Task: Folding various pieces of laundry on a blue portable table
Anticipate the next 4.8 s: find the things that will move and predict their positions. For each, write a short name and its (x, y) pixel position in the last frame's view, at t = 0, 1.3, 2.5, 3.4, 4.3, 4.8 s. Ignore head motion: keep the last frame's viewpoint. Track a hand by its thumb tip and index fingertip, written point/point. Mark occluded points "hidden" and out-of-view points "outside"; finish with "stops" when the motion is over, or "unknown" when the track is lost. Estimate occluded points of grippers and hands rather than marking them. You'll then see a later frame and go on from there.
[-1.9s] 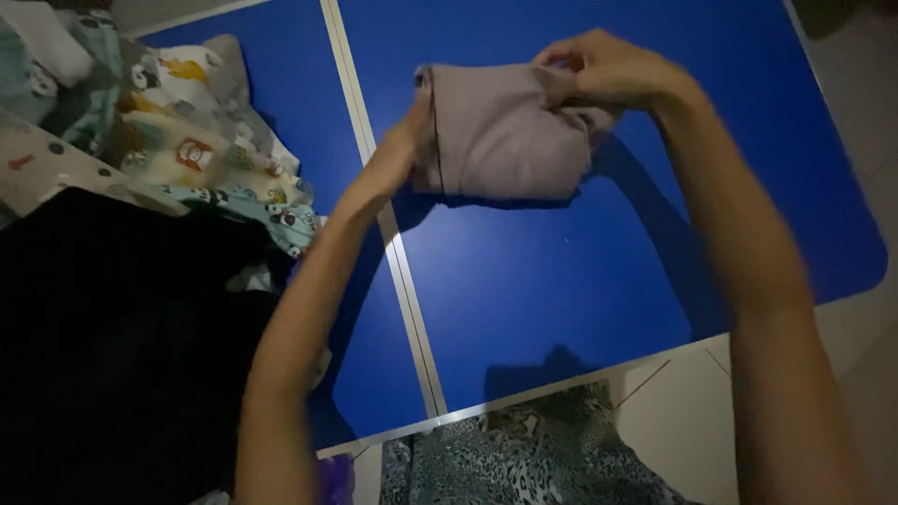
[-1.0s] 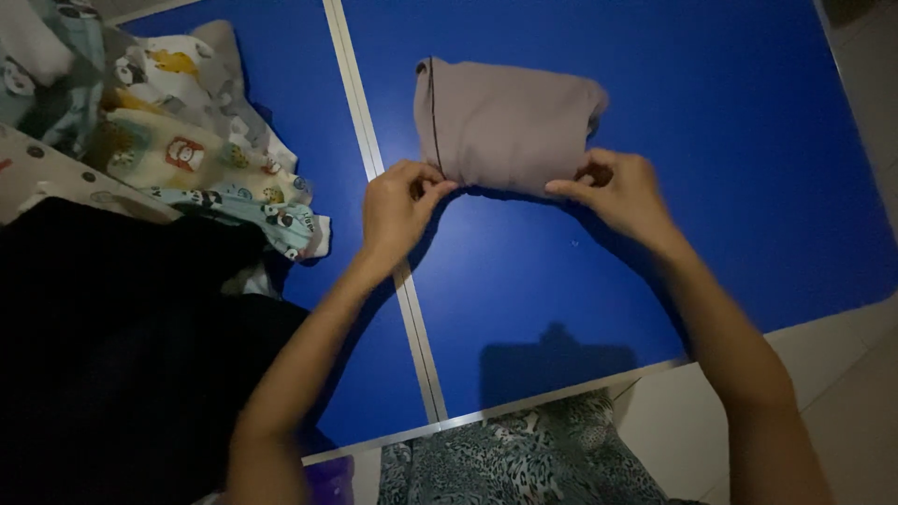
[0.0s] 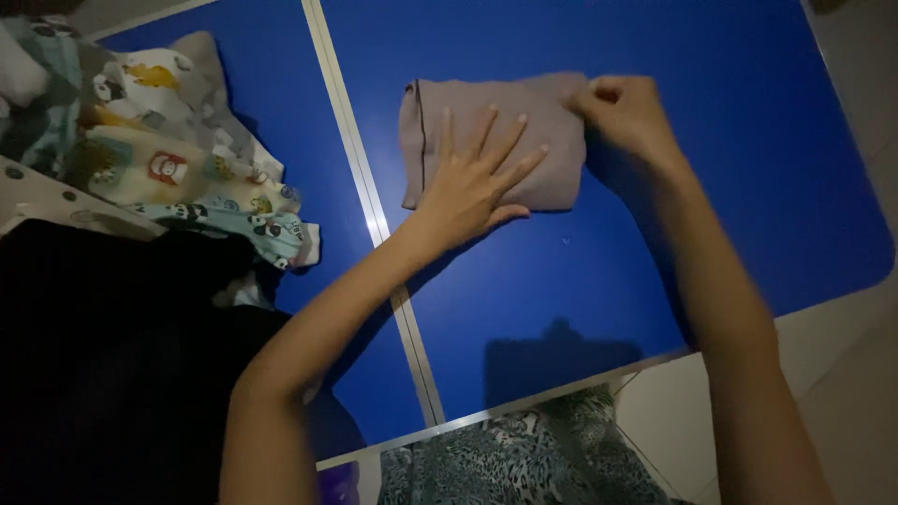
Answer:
mauve folded garment: (492, 143) (500, 114) (539, 81) outside outside outside
left hand: (528, 215)/(544, 149) (496, 104)/(481, 66) (535, 132)/(508, 83) (618, 51)/(593, 5) (600, 24)/outside (407, 87)/(366, 21)
right hand: (569, 95)/(576, 107) (513, 139)/(537, 75) (545, 127)/(548, 79) (631, 41)/(637, 1) (611, 2)/outside (408, 96)/(377, 39)

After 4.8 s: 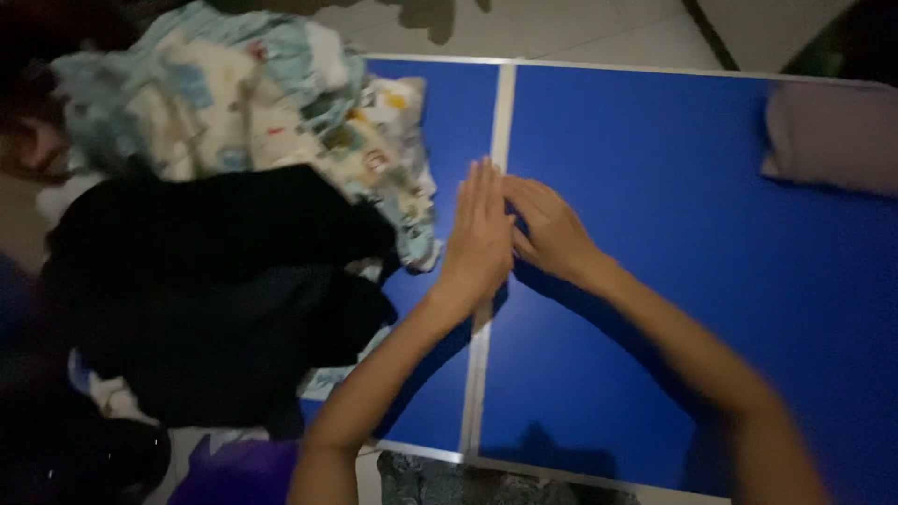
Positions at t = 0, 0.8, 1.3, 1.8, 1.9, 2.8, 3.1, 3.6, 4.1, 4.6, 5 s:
mint panda-print long-sleeve shirt: (316, 70) (316, 70) (316, 70) (316, 70) (316, 70) (415, 195) (413, 206) (529, 214) (482, 249) (498, 227) (517, 234)
cream vehicle-print garment: (224, 105) (224, 105) (288, 151) (261, 147) (263, 141) (325, 160) (320, 189) (344, 160) (314, 165) (204, 177) (149, 174)
pale yellow animal-print garment: (372, 161) (336, 212) (411, 248) (416, 322) (416, 322) (416, 322) (416, 322) (416, 322) (416, 322) (315, 227) (338, 233)
left hand: (511, 219)/(496, 170) (328, 257)/(312, 215) (322, 273)/(311, 220) (374, 225)/(310, 171) (364, 232)/(306, 173) (337, 194)/(276, 160) (327, 208)/(308, 200) (327, 201)/(311, 149) (358, 183)/(357, 140) (230, 154)/(204, 121) (264, 143)/(242, 119)
right hand: (509, 223)/(499, 181) (376, 258)/(382, 249) (467, 286)/(475, 287) (372, 202)/(360, 151) (377, 189)/(354, 163) (464, 257)/(472, 174) (409, 225)/(417, 183) (661, 159)/(640, 183) (451, 291)/(434, 231) (558, 226)/(543, 205) (544, 274)/(534, 230)

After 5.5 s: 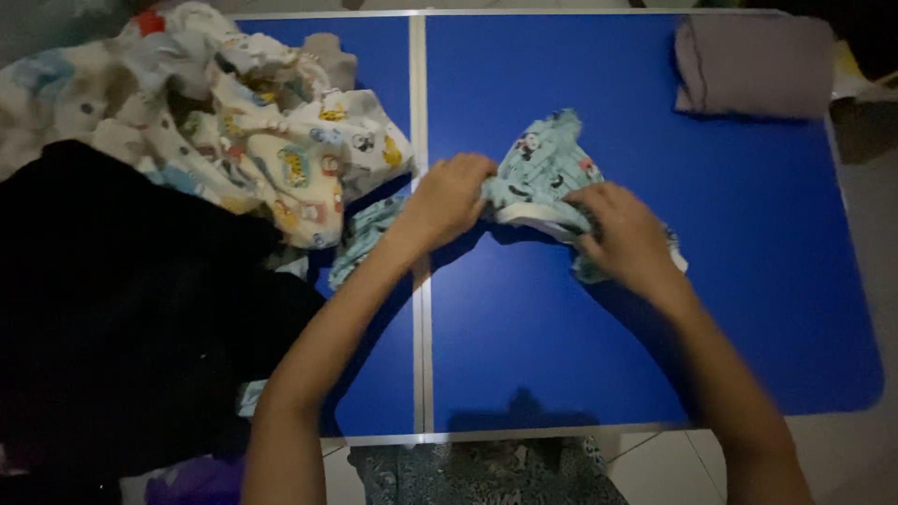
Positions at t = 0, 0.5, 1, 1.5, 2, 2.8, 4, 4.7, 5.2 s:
mint panda-print long-sleeve shirt: (540, 182) (583, 212) (698, 237) (567, 212) (551, 227) (637, 224) (615, 266) (631, 223) (618, 221)
left hand: (484, 192)/(492, 173) (538, 245)/(544, 208) (671, 316)/(667, 280) (503, 267)/(482, 269) (511, 211)/(517, 197) (584, 251)/(574, 157) (582, 137)/(555, 125) (522, 162)/(530, 141) (487, 121)/(497, 110)
right hand: (583, 240)/(570, 198) (633, 269)/(646, 208) (781, 160)/(797, 152) (490, 184)/(473, 137) (614, 179)/(633, 191) (789, 228)/(843, 201) (730, 228)/(757, 219) (643, 197)/(652, 178) (615, 207)/(621, 177)

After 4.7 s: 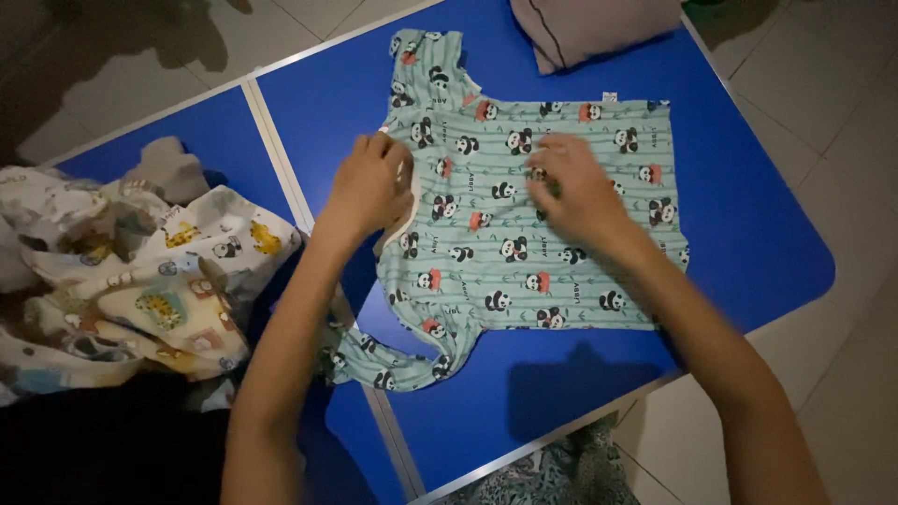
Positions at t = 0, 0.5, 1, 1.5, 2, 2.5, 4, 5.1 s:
mint panda-print long-sleeve shirt: (526, 217) (515, 217) (515, 219) (514, 215) (533, 237) (521, 202) (520, 214) (521, 222)
left hand: (405, 189)/(405, 166) (359, 158)/(363, 145) (401, 200)/(343, 155) (389, 158)/(337, 139) (431, 263)/(426, 228) (416, 198)/(424, 172) (403, 271)/(379, 267) (443, 132)/(447, 129)
right hand: (530, 186)/(534, 163) (508, 204)/(505, 172) (484, 235)/(494, 166) (625, 142)/(652, 136) (643, 192)/(643, 171) (606, 225)/(606, 205) (658, 240)/(634, 238) (639, 160)/(648, 141)

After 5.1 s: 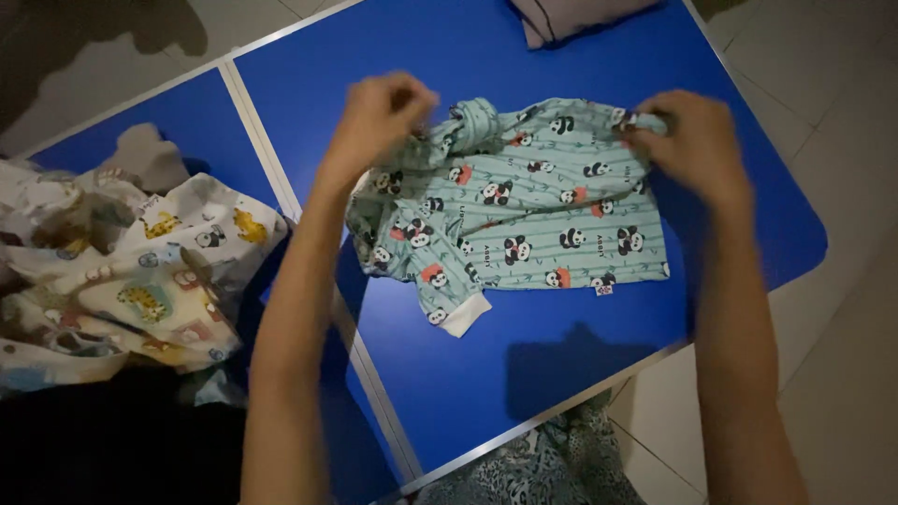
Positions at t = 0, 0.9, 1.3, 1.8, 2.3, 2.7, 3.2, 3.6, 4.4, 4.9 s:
mint panda-print long-sleeve shirt: (512, 203) (527, 186) (529, 187) (507, 203) (503, 219) (499, 218) (494, 220) (511, 227) (512, 229) (504, 235)
left hand: (429, 111)/(434, 108) (374, 47)/outside (398, 143)/(395, 103) (464, 236)/(432, 170) (427, 341)/(423, 294) (438, 370)/(438, 340) (405, 396)/(443, 369) (410, 373)/(446, 362) (419, 365)/(445, 360) (418, 367)/(443, 362)
right hand: (631, 136)/(641, 117) (681, 108)/(706, 76) (562, 182)/(578, 140) (530, 257)/(550, 185) (561, 197)/(582, 137) (544, 216)/(558, 164) (475, 398)/(452, 354) (475, 357)/(471, 342) (470, 365)/(459, 340) (457, 361)/(458, 342)

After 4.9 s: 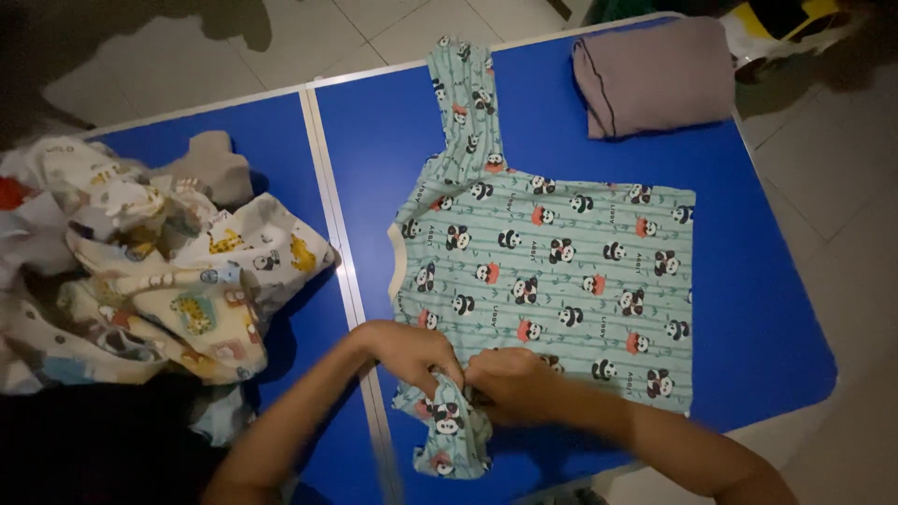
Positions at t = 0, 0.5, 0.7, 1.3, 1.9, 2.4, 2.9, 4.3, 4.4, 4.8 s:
mint panda-print long-sleeve shirt: (540, 288) (545, 279) (547, 283) (523, 237) (520, 235) (521, 208) (523, 202) (507, 229) stops
left hand: (433, 401)/(457, 401) (445, 237)/(449, 227) (453, 157)/(426, 121) (443, 231)/(430, 206) (418, 382)/(419, 365) (407, 151)/(385, 146) (400, 249)/(360, 216) (397, 298)/(400, 275) stops
right hand: (472, 403)/(478, 385) (530, 310)/(527, 289) (594, 228)/(617, 195) (557, 218)/(585, 175) (520, 363)/(514, 318) (639, 256)/(642, 233) (658, 234)/(657, 220) (558, 69)/(551, 61) (561, 55)/(554, 46) (594, 83)/(571, 69)

